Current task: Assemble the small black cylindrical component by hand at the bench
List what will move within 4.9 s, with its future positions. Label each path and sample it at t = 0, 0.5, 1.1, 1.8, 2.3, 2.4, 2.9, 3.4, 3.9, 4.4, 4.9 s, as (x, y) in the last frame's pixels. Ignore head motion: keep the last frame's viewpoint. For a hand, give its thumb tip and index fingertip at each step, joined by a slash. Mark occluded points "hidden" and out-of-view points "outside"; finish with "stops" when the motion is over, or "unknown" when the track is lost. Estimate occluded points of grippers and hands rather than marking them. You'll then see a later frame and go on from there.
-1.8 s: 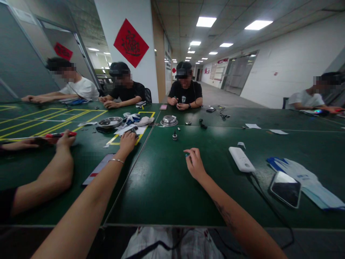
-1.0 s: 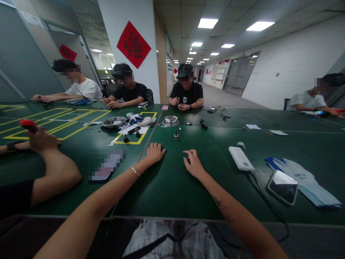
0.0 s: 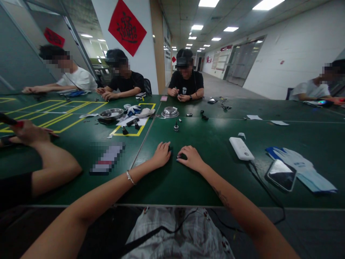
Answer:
small black cylindrical component: (170, 149) (174, 150) (176, 150) (178, 151) (176, 150) (175, 150) (175, 150) (175, 149) (152, 137) (132, 127) (132, 127)
left hand: (169, 152)/(170, 143) (176, 156)/(177, 142) (177, 157)/(179, 143) (177, 157)/(179, 143) (176, 157)/(178, 142) (177, 156)/(177, 140) (177, 157)/(176, 140) (176, 150)/(179, 148) (138, 127)/(138, 124) (124, 127)/(119, 127) (138, 133)/(133, 133)
right hand: (178, 160)/(178, 156) (184, 148)/(183, 145) (178, 153)/(176, 147) (178, 153)/(179, 151) (177, 153)/(180, 147) (178, 153)/(178, 144) (177, 153)/(175, 148) (190, 144)/(190, 136) (184, 148)/(182, 140) (182, 149)/(179, 142) (181, 152)/(177, 146)

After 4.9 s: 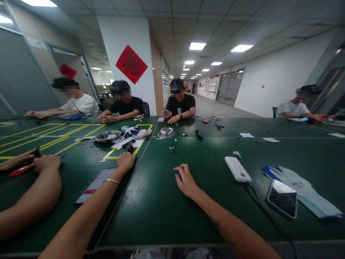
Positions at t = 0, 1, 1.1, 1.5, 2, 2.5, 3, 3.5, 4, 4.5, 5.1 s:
small black cylindrical component: hidden hidden hidden (163, 178) (162, 176) (167, 180) (170, 178) (168, 179) (167, 176) (127, 148) hidden
left hand: (134, 155)/(129, 156) (182, 201)/(187, 185) (179, 196)/(183, 180) (164, 184)/(166, 167) (167, 181)/(168, 165) (172, 186)/(173, 168) (172, 185)/(173, 167) (173, 185)/(173, 167) (170, 178)/(173, 177) (126, 155)/(129, 152) (122, 149)/(121, 146)
right hand: (177, 176)/(173, 169) (181, 172)/(177, 164) (182, 173)/(178, 168) (175, 180)/(173, 172) (179, 175)/(174, 172) (174, 181)/(171, 177) (173, 180)/(170, 173) (173, 179)/(172, 170) (181, 171)/(180, 162) (176, 175)/(174, 165) (178, 173)/(175, 165)

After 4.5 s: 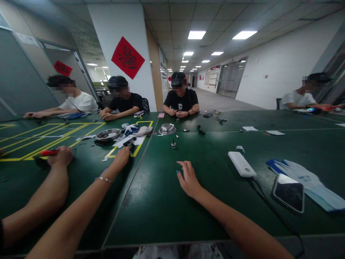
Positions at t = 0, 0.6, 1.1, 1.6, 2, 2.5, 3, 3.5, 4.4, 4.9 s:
small black cylindrical component: (133, 148) (133, 148) (133, 148) (142, 151) (150, 153) (160, 156) (179, 170) (172, 171) stops
small black cylindrical component: (128, 147) hidden hidden (121, 150) stops
left hand: (128, 153)/(131, 150) (123, 147)/(122, 144) (131, 146)/(127, 145) (139, 147)/(140, 147) (144, 149)/(145, 148) (161, 159)/(161, 156) (175, 178)/(179, 162) (171, 176)/(172, 160) (174, 176)/(168, 160) (175, 178)/(175, 164)
right hand: (179, 172)/(177, 163) (181, 171)/(178, 163) (182, 170)/(180, 163) (181, 171)/(178, 165) (180, 174)/(178, 168) (182, 173)/(180, 167) (183, 175)/(181, 167) (178, 179)/(174, 169) (183, 174)/(178, 170) (182, 171)/(177, 167)

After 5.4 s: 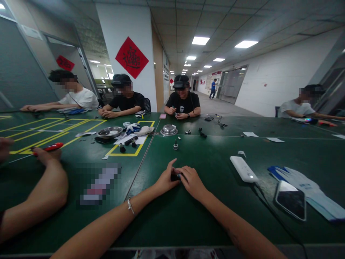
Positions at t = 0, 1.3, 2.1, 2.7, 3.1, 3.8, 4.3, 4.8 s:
small black cylindrical component: (175, 175) (176, 177) (177, 177) (178, 173) (164, 163) hidden hidden (128, 150)
left hand: (178, 181)/(176, 159) (179, 184)/(180, 164) (179, 183)/(182, 166) (180, 181)/(183, 165) (164, 165)/(166, 160) (129, 148)/(126, 143) (134, 142)/(135, 140) (144, 144)/(144, 144)
right hand: (181, 176)/(176, 172) (181, 178)/(176, 171) (181, 177)/(175, 172) (187, 169)/(188, 158) (185, 173)/(183, 161) (186, 172)/(182, 162) (187, 171)/(182, 164) (188, 171)/(184, 163)

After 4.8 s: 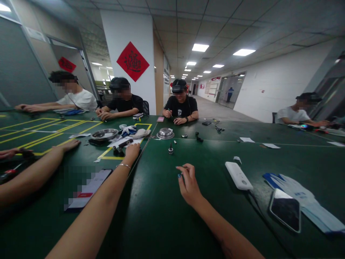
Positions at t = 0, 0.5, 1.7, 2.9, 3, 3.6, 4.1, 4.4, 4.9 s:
small black cylindrical component: hidden hidden (166, 179) (167, 181) (167, 181) (168, 181) (168, 182) (169, 181) (159, 163)
left hand: (139, 148)/(139, 147) (157, 157)/(156, 154) (170, 182)/(172, 174) (172, 188)/(174, 173) (172, 187)/(174, 173) (172, 187)/(175, 175) (173, 188)/(175, 173) (174, 185)/(175, 181) (163, 165)/(162, 162)
right hand: (181, 177)/(177, 168) (181, 178)/(179, 167) (183, 181)/(178, 177) (174, 184)/(168, 178) (174, 184)/(170, 172) (173, 183)/(169, 176) (176, 180)/(176, 167) stops

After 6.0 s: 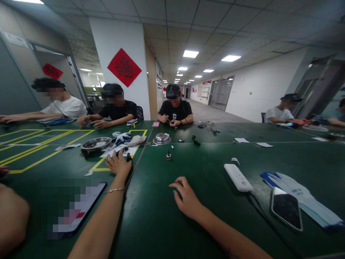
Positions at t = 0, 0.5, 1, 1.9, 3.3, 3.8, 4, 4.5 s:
left hand: (130, 160)/(121, 151) (128, 159)/(119, 151) (138, 160)/(138, 152) (156, 197)/(156, 184) outside outside outside (123, 168)/(117, 162)
right hand: (175, 194)/(169, 186) (177, 192)/(171, 184) (176, 194)/(169, 188) (176, 189)/(179, 176) unknown

